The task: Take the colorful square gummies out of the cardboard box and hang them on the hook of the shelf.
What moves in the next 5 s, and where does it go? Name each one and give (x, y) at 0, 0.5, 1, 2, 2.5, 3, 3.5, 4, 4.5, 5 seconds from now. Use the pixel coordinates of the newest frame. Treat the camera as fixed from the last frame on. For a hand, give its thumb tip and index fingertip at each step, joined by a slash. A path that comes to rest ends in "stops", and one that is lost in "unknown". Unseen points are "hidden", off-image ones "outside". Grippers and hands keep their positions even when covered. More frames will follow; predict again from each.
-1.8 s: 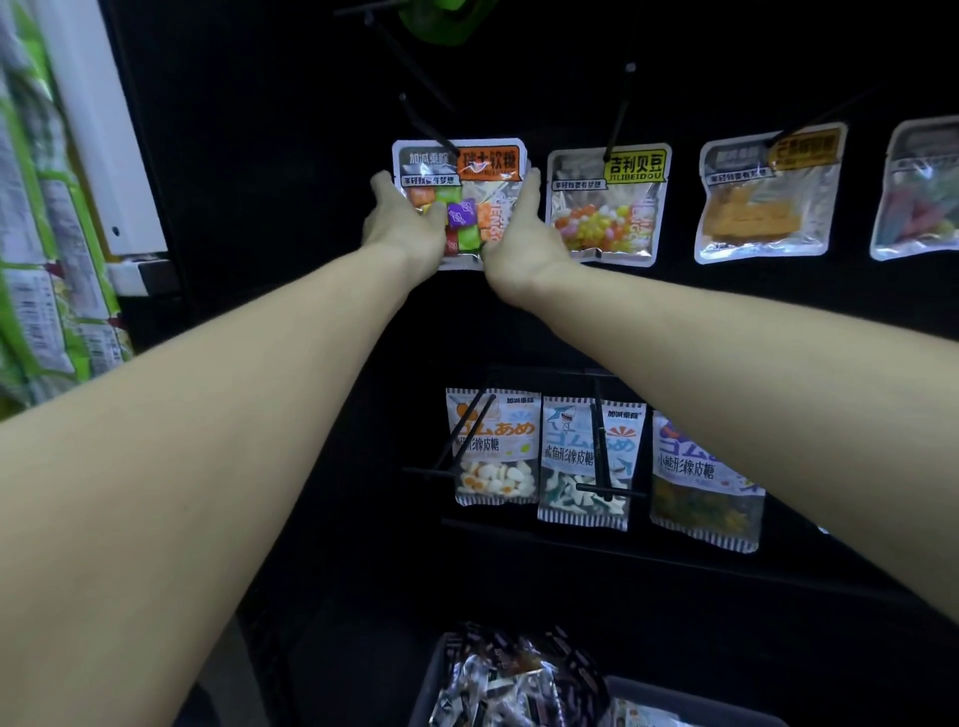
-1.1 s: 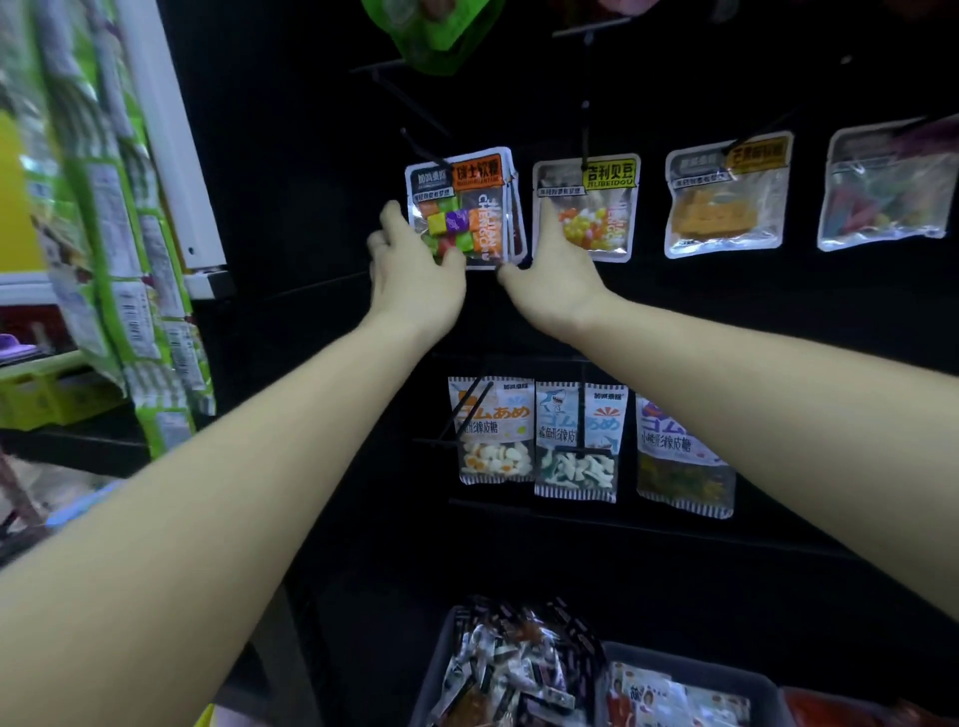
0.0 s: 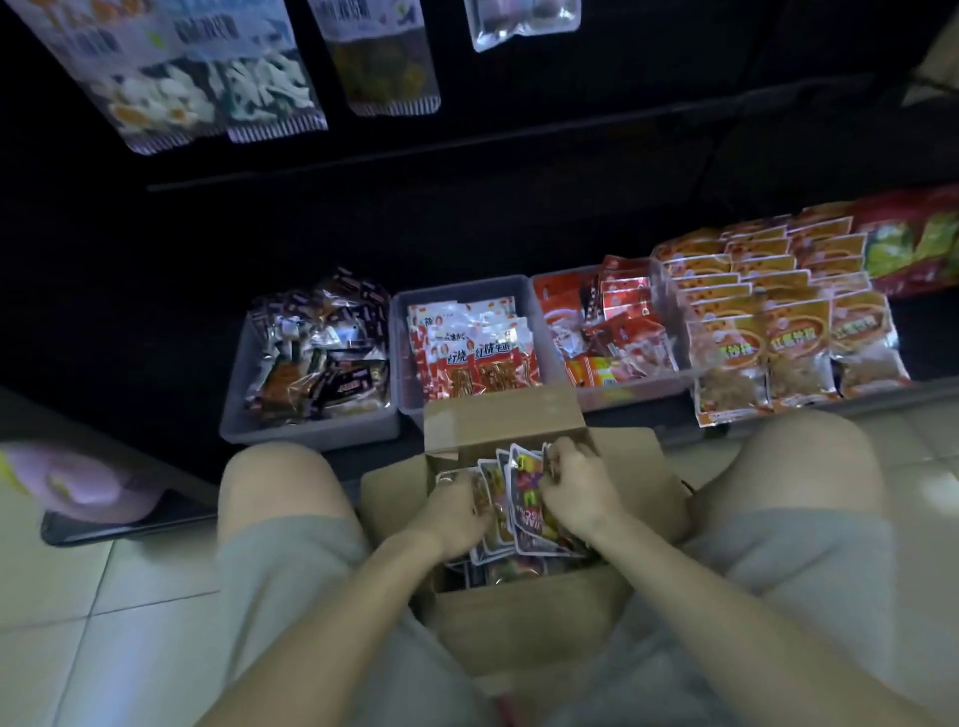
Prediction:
square gummy packet with orange label: (533, 499) (533, 500) (562, 483) (467, 450) (446, 457) (483, 466) (469, 426) hidden hidden hidden
square gummy packet with orange label: hidden hidden hidden hidden (542, 504) (536, 505) (415, 425) (310, 349) (388, 415) (397, 422)
left hand: (495, 506)/(484, 490) (511, 532)/(492, 489) (579, 504)/(547, 490) (429, 430)/(427, 429) (406, 452)/(420, 454) (470, 446)/(474, 462) (399, 420)/(413, 420) (277, 332)/(292, 328) (375, 397)/(380, 394) (385, 399)/(395, 399)
right hand: (545, 479)/(549, 471) (616, 489)/(601, 475) (597, 517)/(610, 506) (548, 547)/(541, 475) (570, 518)/(568, 501) (538, 484)/(527, 479) (418, 475)/(414, 461) (340, 361)/(352, 349) (520, 459)/(523, 464) (512, 452)/(523, 458)

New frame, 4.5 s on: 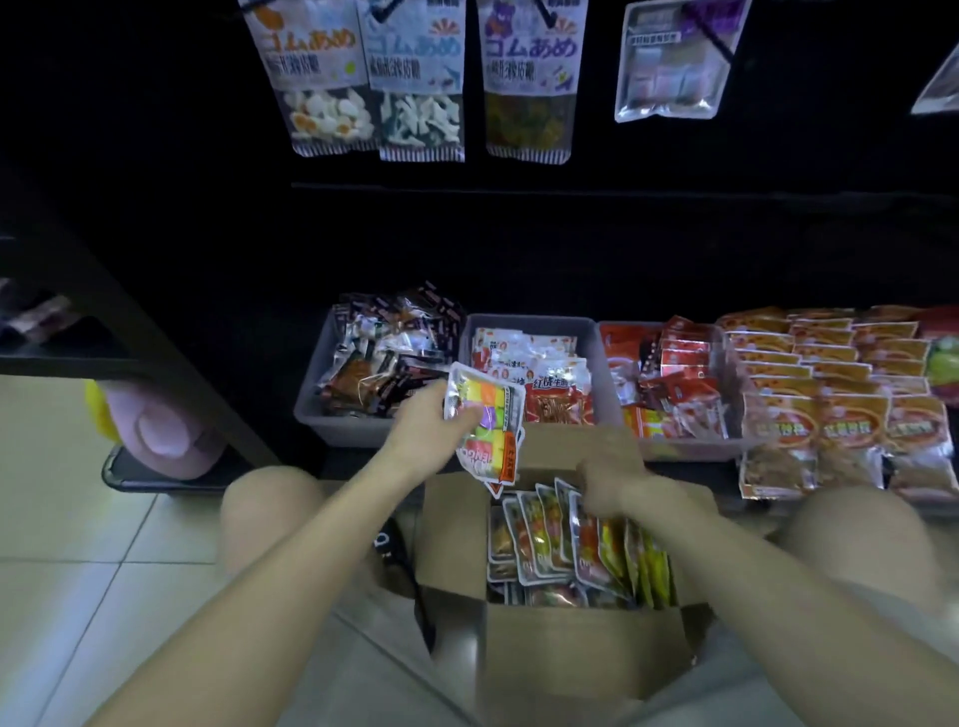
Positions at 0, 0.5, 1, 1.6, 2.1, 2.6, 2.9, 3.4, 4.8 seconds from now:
square gummy packet with orange label: hidden hidden hidden (352, 349) (357, 339) (244, 193) (140, 60) hidden (316, 70)
square gummy packet with orange label: (485, 424) (492, 433) (435, 314) (330, 261) (281, 289) (144, 102) outside outside outside
square gummy packet with orange label: (595, 543) (604, 545) (483, 338) (395, 282) (370, 211) (257, 147) outside outside outside
left hand: (478, 406)/(481, 404) (484, 409)/(493, 411) (429, 285)/(461, 302) (371, 260)/(375, 258) (299, 210)/(295, 253) (175, 43)/(180, 82) outside outside outside
right hand: (585, 491)/(587, 497) (582, 482)/(593, 490) (472, 295)/(483, 296) (370, 238)/(400, 223) (389, 203)/(407, 193) (291, 130)/(271, 118) outside outside outside

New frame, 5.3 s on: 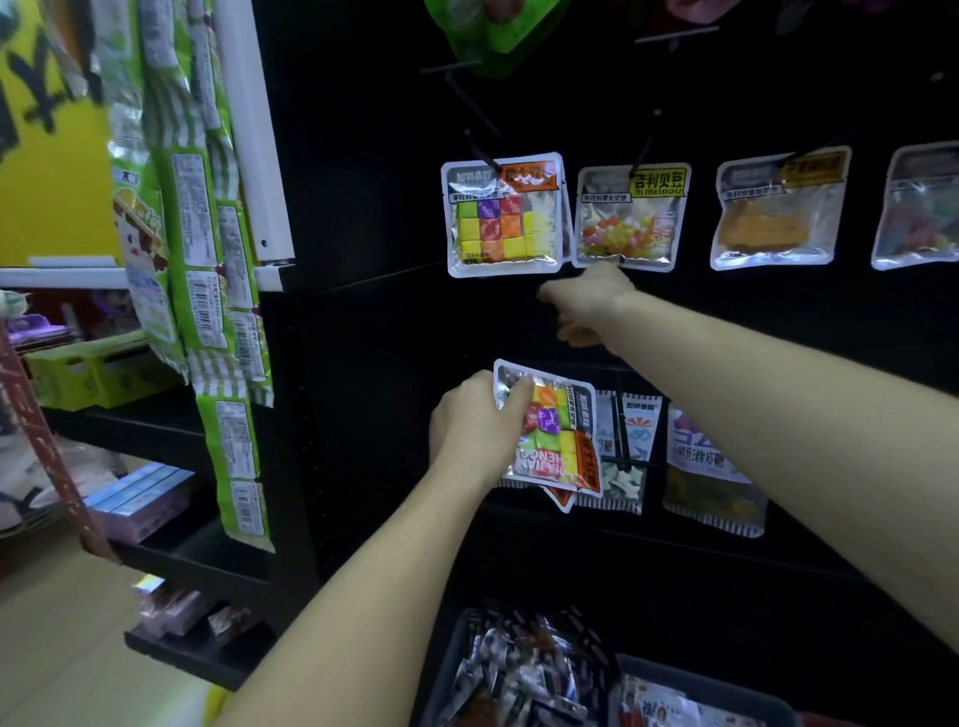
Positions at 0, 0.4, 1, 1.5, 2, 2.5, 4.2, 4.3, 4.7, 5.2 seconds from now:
square gummy packet with orange label: (559, 496) (562, 503) (554, 452) (548, 452) (555, 419) (475, 447) (478, 346) (477, 332) (485, 316) (553, 364)
square gummy packet with orange label: (547, 427) (554, 431) (593, 326) (495, 232) (541, 324) (560, 392) hidden (496, 211) (510, 200) (510, 200)
left hand: (521, 372)/(512, 402) (523, 368)/(516, 407) (510, 347)/(515, 404) (485, 340)/(518, 405) (496, 333)/(509, 345) (524, 348)/(510, 354) (463, 298)/(446, 279) (460, 283)/(439, 266) (457, 269)/(446, 262) (522, 327)/(519, 343)
right hand: (540, 292)/(561, 303) (557, 408)/(557, 383) (601, 341)/(588, 318) (511, 258)/(508, 229) (576, 321)/(574, 321) (555, 360)/(547, 322) unknown

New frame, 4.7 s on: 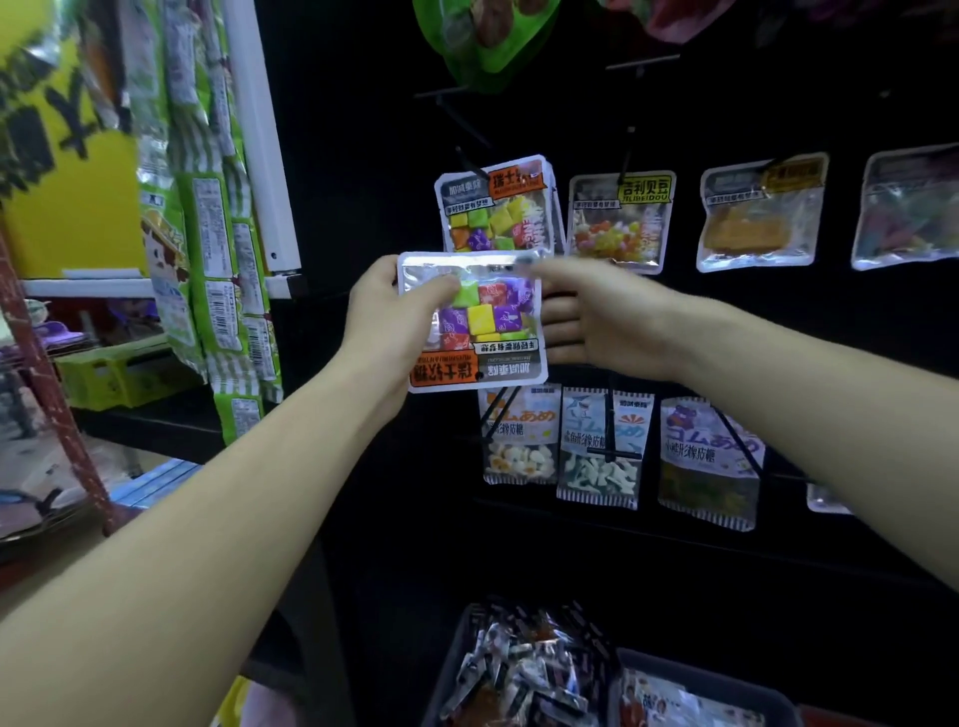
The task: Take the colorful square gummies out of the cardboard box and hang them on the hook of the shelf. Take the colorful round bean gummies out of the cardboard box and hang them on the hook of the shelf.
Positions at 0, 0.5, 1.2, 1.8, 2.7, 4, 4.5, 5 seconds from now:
square gummy packet with orange label: (474, 319) (532, 361) (488, 313) (463, 209) (464, 213) (498, 228) stops
left hand: (451, 276)/(441, 269) (510, 329)/(509, 344) (481, 333)/(477, 318) (437, 242)/(426, 251) (432, 238)/(421, 242) (684, 576)/(688, 509) outside outside
right hand: (517, 269)/(502, 305) (528, 324)/(528, 304) (522, 319)/(510, 310) (487, 198)/(488, 192) (493, 205)/(489, 206) (685, 404)/(685, 407) outside outside

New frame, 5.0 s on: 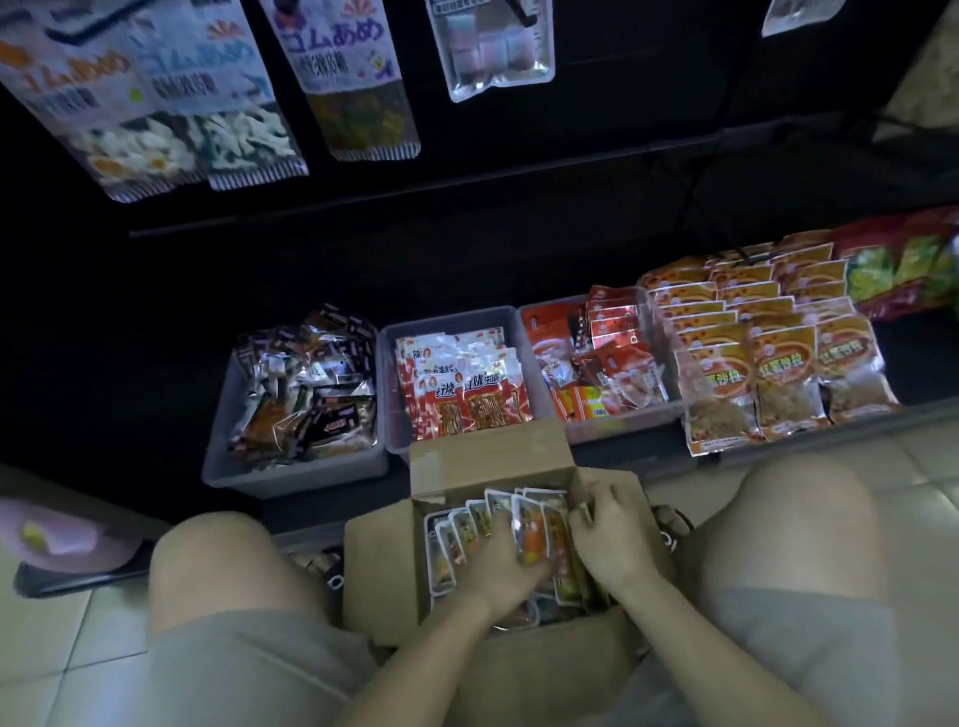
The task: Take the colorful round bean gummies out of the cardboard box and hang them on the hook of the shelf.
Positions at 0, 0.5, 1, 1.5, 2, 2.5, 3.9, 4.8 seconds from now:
round bean gummy packet with yellow label: hidden hidden hidden (575, 546) (532, 511) (503, 456) outside hidden
round bean gummy packet with yellow label: hidden hidden hidden hidden (479, 508) (438, 461) (50, 117) outside
bunch of round bean gummy packets: hidden hidden hidden hidden (463, 508) (417, 452) outside outside
left hand: (551, 561)/(523, 523) (588, 571)/(547, 524) (616, 579)/(563, 525) (552, 572)/(529, 506) (508, 540)/(472, 471) (432, 434)/(413, 417) outside outside
right hand: (581, 510)/(582, 504) (580, 520)/(568, 519) (598, 518)/(580, 526) (607, 516)/(596, 507) (527, 506)/(549, 461) (504, 437)/(538, 404) (214, 0)/outside outside

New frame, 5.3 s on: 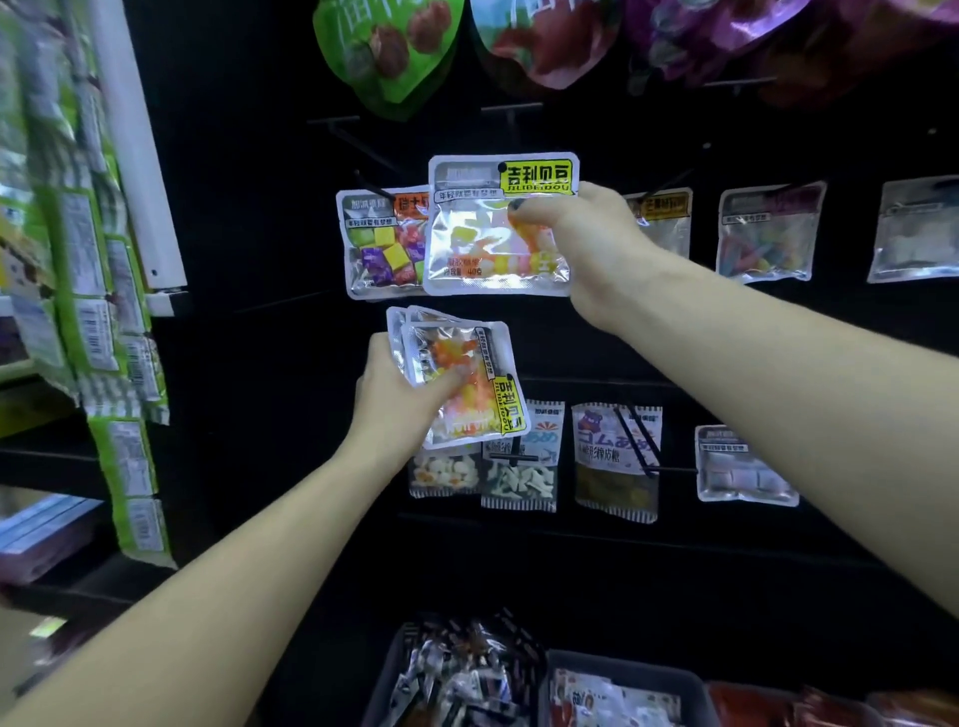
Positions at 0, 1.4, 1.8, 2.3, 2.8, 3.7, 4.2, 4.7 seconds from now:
round bean gummy packet with yellow label: (501, 225) (512, 247) (517, 239) (517, 239) (517, 239) hidden hidden hidden
round bean gummy packet with yellow label: (468, 382) (468, 387) (471, 388) (474, 368) (528, 308) (518, 232) stops
bunch of round bean gummy packets: (405, 333) (418, 339) (412, 344) (405, 342) (443, 328) (465, 330) (460, 345) (473, 331)
left hand: (467, 365)/(425, 338) (465, 373)/(437, 359) (464, 372)/(435, 359) (433, 337)/(427, 346) (436, 309)/(413, 302) (432, 311)/(417, 304) (434, 326)/(423, 328) (444, 314)/(435, 315)
right hand: (512, 223)/(512, 215) (517, 249)/(540, 262) (475, 358)/(494, 381) (477, 385)/(497, 387) (546, 325)/(553, 298) (523, 226)/(545, 222) unknown

